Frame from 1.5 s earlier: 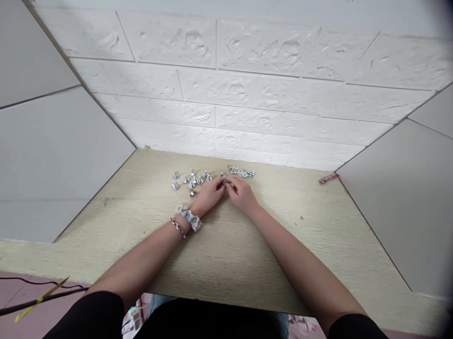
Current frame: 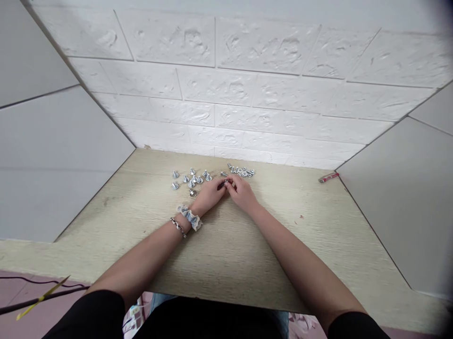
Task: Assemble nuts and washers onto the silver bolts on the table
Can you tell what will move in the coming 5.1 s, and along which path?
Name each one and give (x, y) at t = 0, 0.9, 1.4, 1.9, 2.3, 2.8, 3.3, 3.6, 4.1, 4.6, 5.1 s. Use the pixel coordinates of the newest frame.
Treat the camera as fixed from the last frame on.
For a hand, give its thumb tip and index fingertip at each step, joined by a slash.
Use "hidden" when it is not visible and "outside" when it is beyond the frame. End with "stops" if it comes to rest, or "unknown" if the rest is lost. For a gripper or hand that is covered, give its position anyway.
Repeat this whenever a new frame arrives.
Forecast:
right hand: (227, 183)/(224, 182) (230, 182)/(225, 179) (227, 183)/(222, 180) (230, 179)/(231, 188) (229, 185)/(223, 180) (229, 179)/(228, 187) (231, 184)/(224, 180) (229, 184)/(222, 181) (227, 183)/(226, 186) (227, 181)/(231, 190) (227, 181)/(229, 187)

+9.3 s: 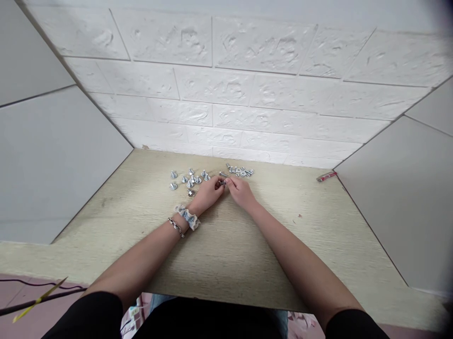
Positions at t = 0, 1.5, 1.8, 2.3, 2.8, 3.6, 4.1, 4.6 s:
right hand: (227, 179)/(229, 189) (226, 181)/(228, 186) (227, 184)/(222, 181) (226, 180)/(227, 186) stops

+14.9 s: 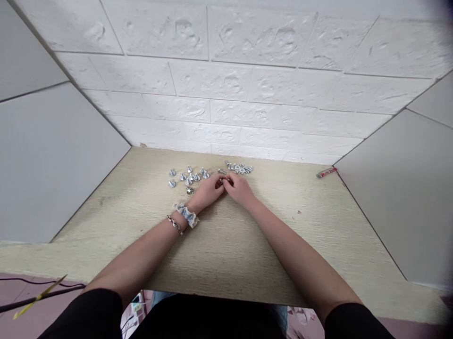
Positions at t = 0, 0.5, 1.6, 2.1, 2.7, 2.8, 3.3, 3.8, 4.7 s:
left hand: (224, 186)/(228, 180) (224, 185)/(226, 181) (224, 186)/(226, 181) (224, 185)/(226, 182) (224, 186)/(226, 183) (225, 186)/(226, 184) (224, 186)/(226, 183) (225, 183)/(225, 179) (231, 184)/(225, 169)
right hand: (224, 181)/(225, 184) (225, 176)/(226, 186) (225, 182)/(224, 183) (225, 180)/(224, 184) (224, 181)/(225, 186) (223, 176)/(229, 188) (225, 177)/(225, 185) (229, 175)/(227, 182) (220, 189)/(214, 173)

